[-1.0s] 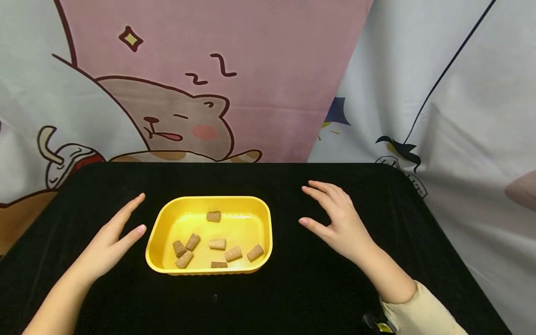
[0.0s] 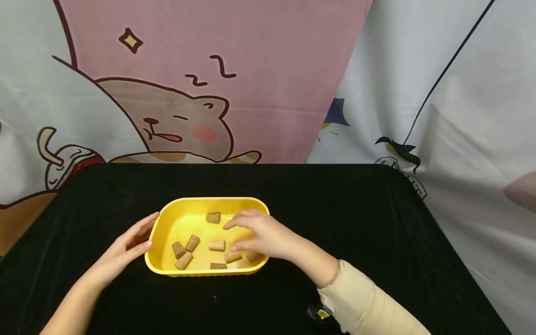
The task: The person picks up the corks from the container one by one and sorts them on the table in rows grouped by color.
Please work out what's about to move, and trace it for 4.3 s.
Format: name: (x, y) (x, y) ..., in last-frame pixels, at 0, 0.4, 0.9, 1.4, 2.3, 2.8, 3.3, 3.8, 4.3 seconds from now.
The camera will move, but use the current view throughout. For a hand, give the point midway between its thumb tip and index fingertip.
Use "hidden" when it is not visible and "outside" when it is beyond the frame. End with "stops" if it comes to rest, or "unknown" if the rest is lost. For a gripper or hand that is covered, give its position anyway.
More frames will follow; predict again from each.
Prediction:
light tan cork: (217, 246) (217, 246) (217, 245) (216, 245) (226, 227) (248, 220) (274, 213) (286, 214) (289, 221)
right hand: (233, 240) (224, 246) (222, 248) (221, 248) (231, 229) (254, 221) (279, 215) (292, 217) (294, 223)

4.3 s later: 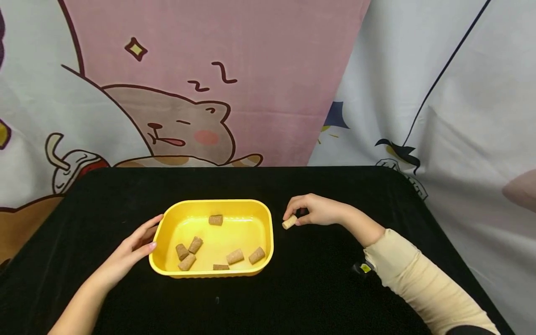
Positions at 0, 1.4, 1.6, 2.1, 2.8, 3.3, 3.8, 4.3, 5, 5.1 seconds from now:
right hand: (295, 224) (296, 222) (296, 214) (276, 211) (245, 241) (236, 254) (239, 258) (239, 259) (236, 254) (237, 251)

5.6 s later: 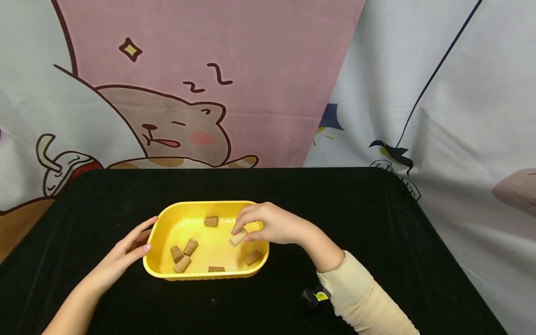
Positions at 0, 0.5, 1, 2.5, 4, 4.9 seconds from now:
light tan cork: (238, 237) (260, 233) (282, 228) (302, 225) stops
right hand: (244, 240) (267, 236) (289, 231) (308, 227) (295, 216) (251, 239)

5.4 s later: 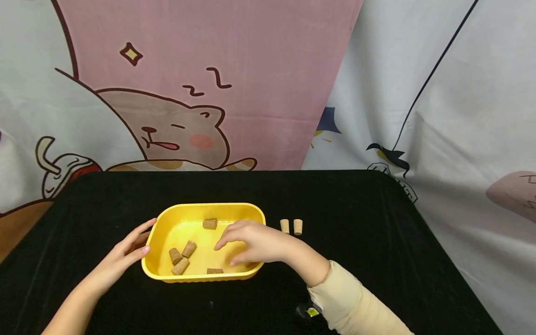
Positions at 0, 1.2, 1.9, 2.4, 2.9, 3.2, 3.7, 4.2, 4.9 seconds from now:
dark brown cork: (214, 271) (213, 270) (212, 269) (212, 260) (214, 253) (217, 249) (224, 239) (225, 237) (230, 240)
right hand: (228, 258) (217, 274) (216, 270) (215, 263) (218, 254) (221, 251) (228, 240) (229, 238) (233, 242)

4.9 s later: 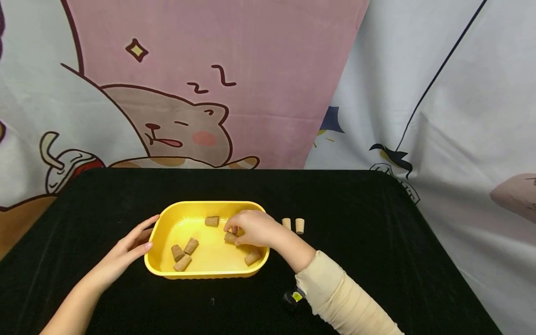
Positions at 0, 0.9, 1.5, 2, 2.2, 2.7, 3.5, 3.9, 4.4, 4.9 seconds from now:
dark brown cork: (232, 238) (234, 234) (242, 224) stops
light tan cork: (253, 257) (253, 257) (252, 257) (249, 256) (247, 254) (243, 240) (278, 229) (294, 227) (309, 226) (314, 227)
right hand: (235, 240) (242, 245) (251, 260) (252, 261) (249, 258) (247, 246) (283, 234) (301, 232) (317, 232) (321, 233)

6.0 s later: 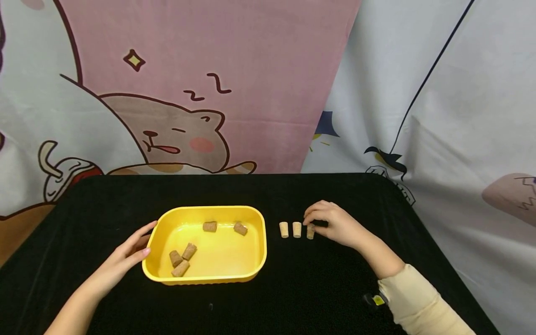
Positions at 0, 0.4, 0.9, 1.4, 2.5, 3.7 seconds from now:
right hand: (315, 230) (281, 227) (227, 246) (193, 263) (183, 274) (188, 260)

